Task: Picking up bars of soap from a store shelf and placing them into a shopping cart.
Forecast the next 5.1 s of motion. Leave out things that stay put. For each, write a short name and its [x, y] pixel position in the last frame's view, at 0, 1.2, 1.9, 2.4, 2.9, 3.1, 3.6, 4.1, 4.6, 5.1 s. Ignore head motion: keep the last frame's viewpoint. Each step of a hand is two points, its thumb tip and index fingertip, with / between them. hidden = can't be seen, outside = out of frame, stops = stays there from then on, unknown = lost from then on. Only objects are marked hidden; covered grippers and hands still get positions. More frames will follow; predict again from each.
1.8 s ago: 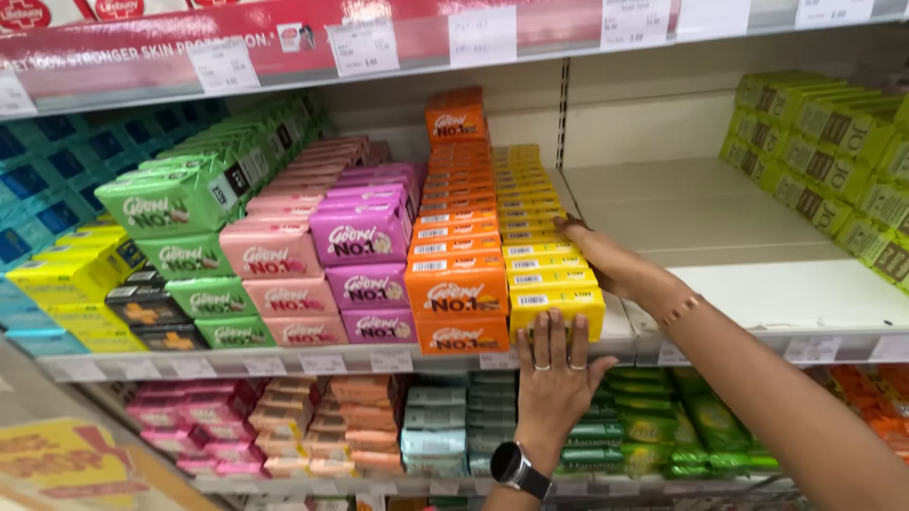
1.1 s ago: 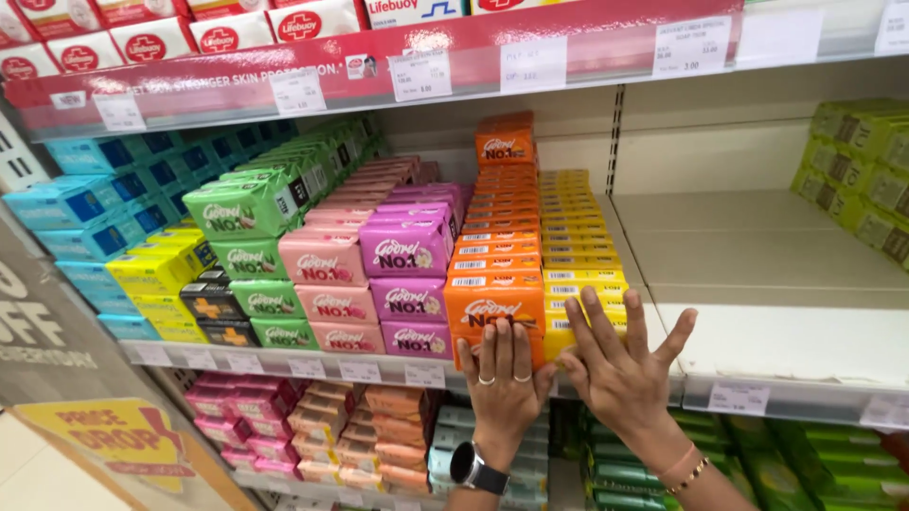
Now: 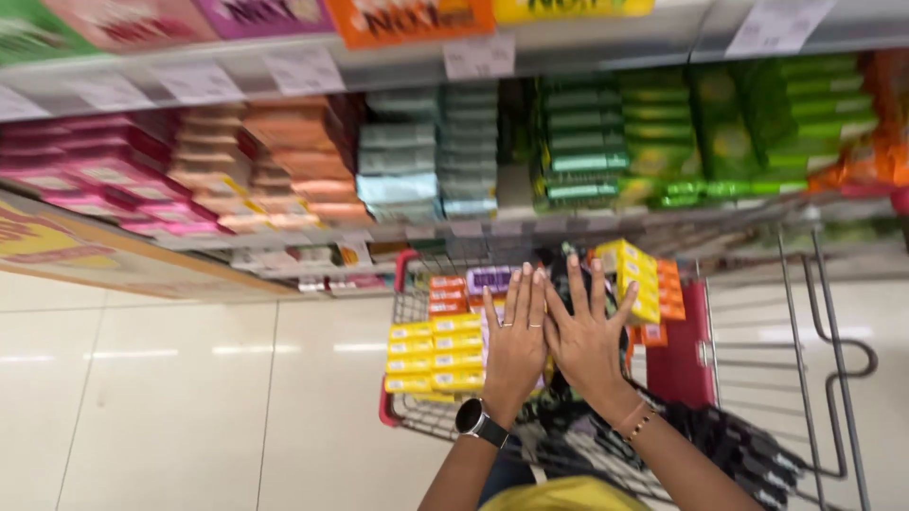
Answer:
yellow soap multipack: hidden hidden [518, 343] [529, 351] [534, 359] [536, 360] [515, 354] [561, 350] [570, 382] [550, 311]
black patterned cloth: [565, 291] [546, 328] [617, 340] [600, 317] [605, 316] [604, 318] [594, 344] [584, 381] [621, 425] hidden
lavender soap multipack: [497, 329] [515, 349] [569, 354] [522, 349] stops
left hand: [543, 320]/[536, 276] [523, 354]/[485, 328] [552, 345]/[529, 311] [542, 359]/[494, 317] [540, 374]/[504, 326] [539, 377]/[516, 332] [530, 361]/[491, 311] [529, 365]/[513, 327] [581, 400]/[572, 346] [515, 334]/[489, 275]
right hand: [545, 315]/[543, 276] [532, 362]/[536, 329] [636, 338]/[636, 315] [598, 345]/[594, 324] [601, 347]/[598, 324] [602, 346]/[599, 324] [615, 337]/[608, 322] [542, 410]/[528, 372] [584, 332]/[574, 313] [546, 359]/[577, 290]

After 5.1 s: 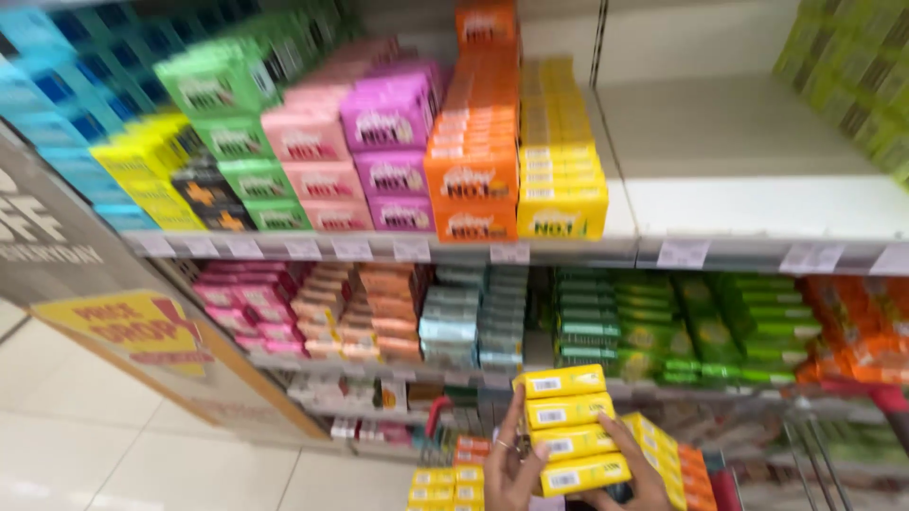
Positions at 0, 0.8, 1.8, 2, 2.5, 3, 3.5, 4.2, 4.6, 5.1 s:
yellow soap multipack: [574, 429] [576, 149] hidden hidden hidden hidden hidden hidden hidden [586, 121]
yellow soap multipack: [487, 490] [487, 490] [487, 490] [487, 490] [497, 505] [471, 507] outside [522, 486] outside [556, 471]
left hand: [541, 441]/[520, 388] [579, 221]/[571, 174] [558, 373]/[552, 327] [554, 484]/[540, 436] [487, 494]/[469, 462] outside/[457, 490] outside/[489, 506] outside/[511, 494] outside/[533, 488] [526, 493]/[513, 452]
right hand: [574, 486]/[599, 415] [585, 181]/[620, 126] [570, 369]/[563, 335] [574, 466]/[574, 438] outside/[572, 492] [468, 478]/[476, 455] [504, 462]/[517, 469] [511, 496]/[500, 478] [553, 463]/[545, 452] [608, 470]/[606, 445]

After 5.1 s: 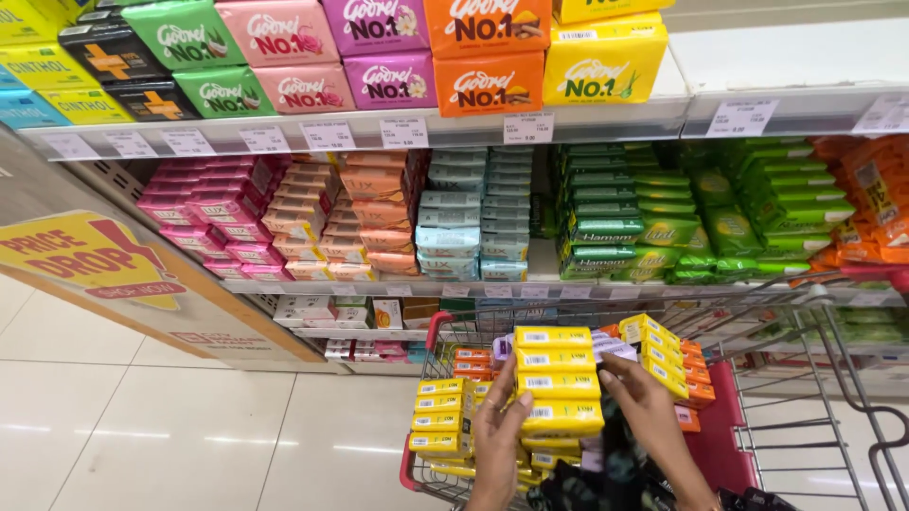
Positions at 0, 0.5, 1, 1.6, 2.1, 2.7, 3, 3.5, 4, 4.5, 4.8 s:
yellow soap multipack: [557, 380] [646, 233] [643, 33] [624, 4] hidden hidden hidden hidden hidden hidden hidden
yellow soap multipack: [438, 414] [438, 414] [438, 414] [438, 414] [438, 414] [438, 414] [437, 426] [437, 432] [480, 424] [517, 413] [527, 425]
black patterned cloth: [618, 461] hidden hidden hidden [558, 459] [560, 460] [513, 460] [453, 423] [525, 479] [477, 425] [557, 438]
left hand: [530, 399]/[515, 363] [627, 313]/[581, 217] [620, 100]/[583, 21] [603, 118]/[601, 36] [529, 350]/[521, 305] [521, 451]/[506, 415] [447, 432]/[424, 413] [442, 448]/[426, 427] [477, 435]/[451, 412] [497, 434]/[493, 420] [540, 442]/[503, 399]
right hand: [607, 378]/[604, 357] [629, 303]/[689, 261] [622, 107]/[688, 25] [614, 45]/outside [540, 346]/[552, 307] [550, 429]/[546, 391] [501, 426]/[494, 413] [459, 443]/[456, 410] [514, 420]/[511, 414] [492, 438]/[486, 413] [551, 369]/[548, 364]

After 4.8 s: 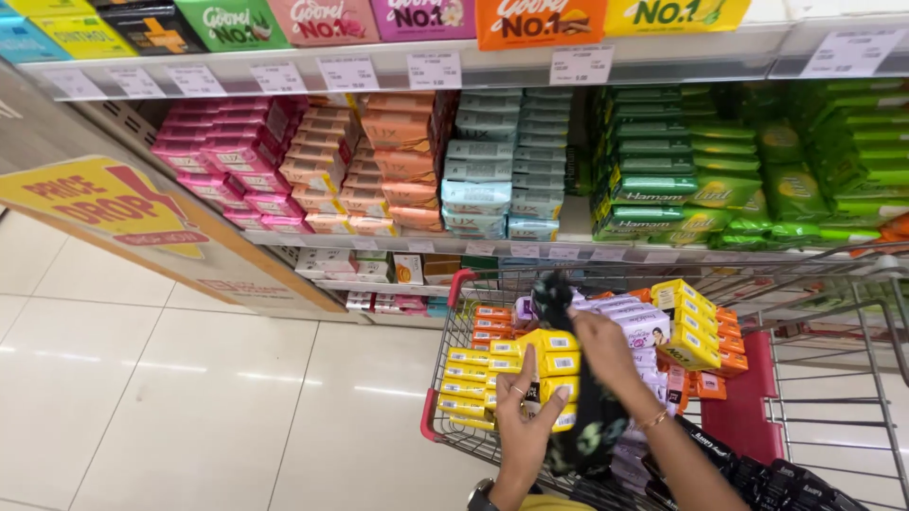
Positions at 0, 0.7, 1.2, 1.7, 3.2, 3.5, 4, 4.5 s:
yellow soap multipack: [551, 376] [636, 294] outside outside outside stops
black patterned cloth: [582, 390] [591, 371] [591, 371] [591, 371] [591, 371] [591, 371] [564, 429] [562, 428]
left hand: [564, 393]/[528, 349] [588, 307]/[567, 256] [679, 68]/outside outside [644, 114]/[677, 24] [556, 342]/[553, 296] [524, 382]/[487, 361] [554, 389]/[530, 369]
right hand: [579, 322]/[576, 318] [598, 353]/[664, 296] [735, 66]/outside outside [666, 107]/[704, 28] [557, 346]/[561, 304] [570, 406]/[547, 374] [559, 398]/[549, 369]

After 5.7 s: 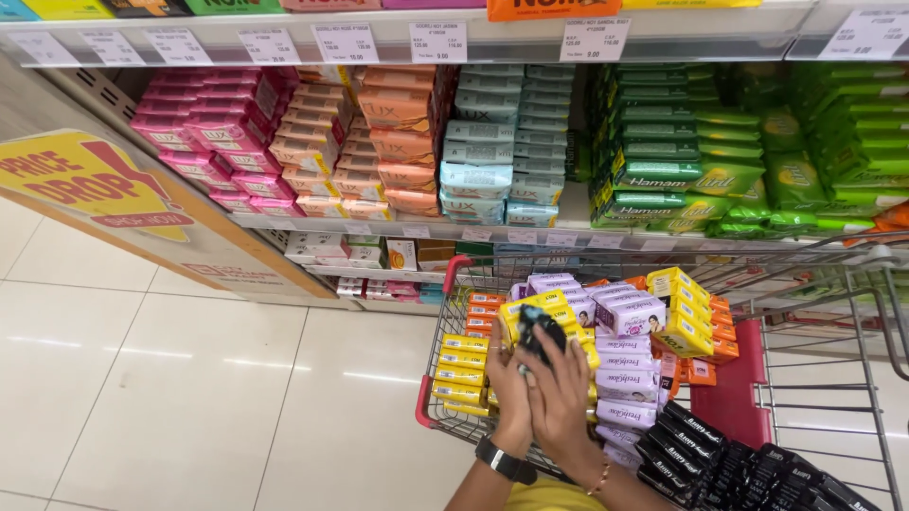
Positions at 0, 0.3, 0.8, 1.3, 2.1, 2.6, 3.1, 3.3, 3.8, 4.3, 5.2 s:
yellow soap multipack: [547, 334] [557, 338] [623, 298] outside outside outside outside outside outside stops
yellow soap multipack: [462, 369] [462, 369] [462, 369] [462, 369] [462, 369] [462, 369] [462, 369] [462, 369] [462, 369] [462, 369] [435, 382]
black patterned cloth: [543, 341] [592, 395] [627, 438] [627, 438] [627, 438] [627, 438] [627, 438] [627, 438] [627, 438] [575, 389] [448, 381]
left hand: [527, 344]/[497, 318] [545, 330]/[517, 299] [586, 295]/[558, 245] [764, 55]/outside [649, 3]/outside [667, 13]/outside [658, 8]/outside [653, 12]/outside [549, 305]/[543, 254] [542, 393]/[532, 361] [457, 392]/[432, 385]
right hand: [541, 366]/[532, 345] [600, 330]/[593, 325] [585, 356]/[654, 295] [714, 77]/outside outside outside outside outside [548, 304]/[555, 260] [542, 382]/[544, 348] [450, 397]/[441, 372]

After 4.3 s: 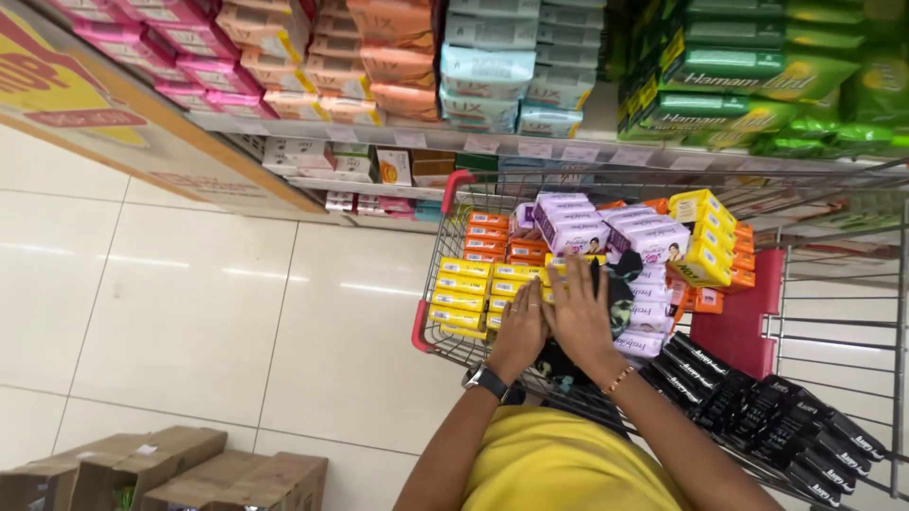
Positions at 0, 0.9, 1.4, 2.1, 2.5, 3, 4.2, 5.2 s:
yellow soap multipack: [462, 294] [420, 302] [417, 308] [438, 301] [547, 280] [550, 294] [902, 111] hidden
black patterned cloth: [596, 319] [440, 302] [440, 303] [478, 345] [497, 322] [591, 350] hidden hidden
left hand: [543, 314]/[535, 280] [451, 308]/[425, 300] [432, 310]/[434, 306] [448, 299]/[443, 302] [520, 313]/[501, 283] [543, 299]/[516, 276] [650, 191]/[651, 112] unknown
right hand: [545, 303]/[551, 267] [443, 314]/[434, 288] [451, 348]/[434, 275] [493, 329]/[475, 291] [509, 313]/[494, 293] [584, 237]/[569, 238] [750, 186]/[744, 128] outside

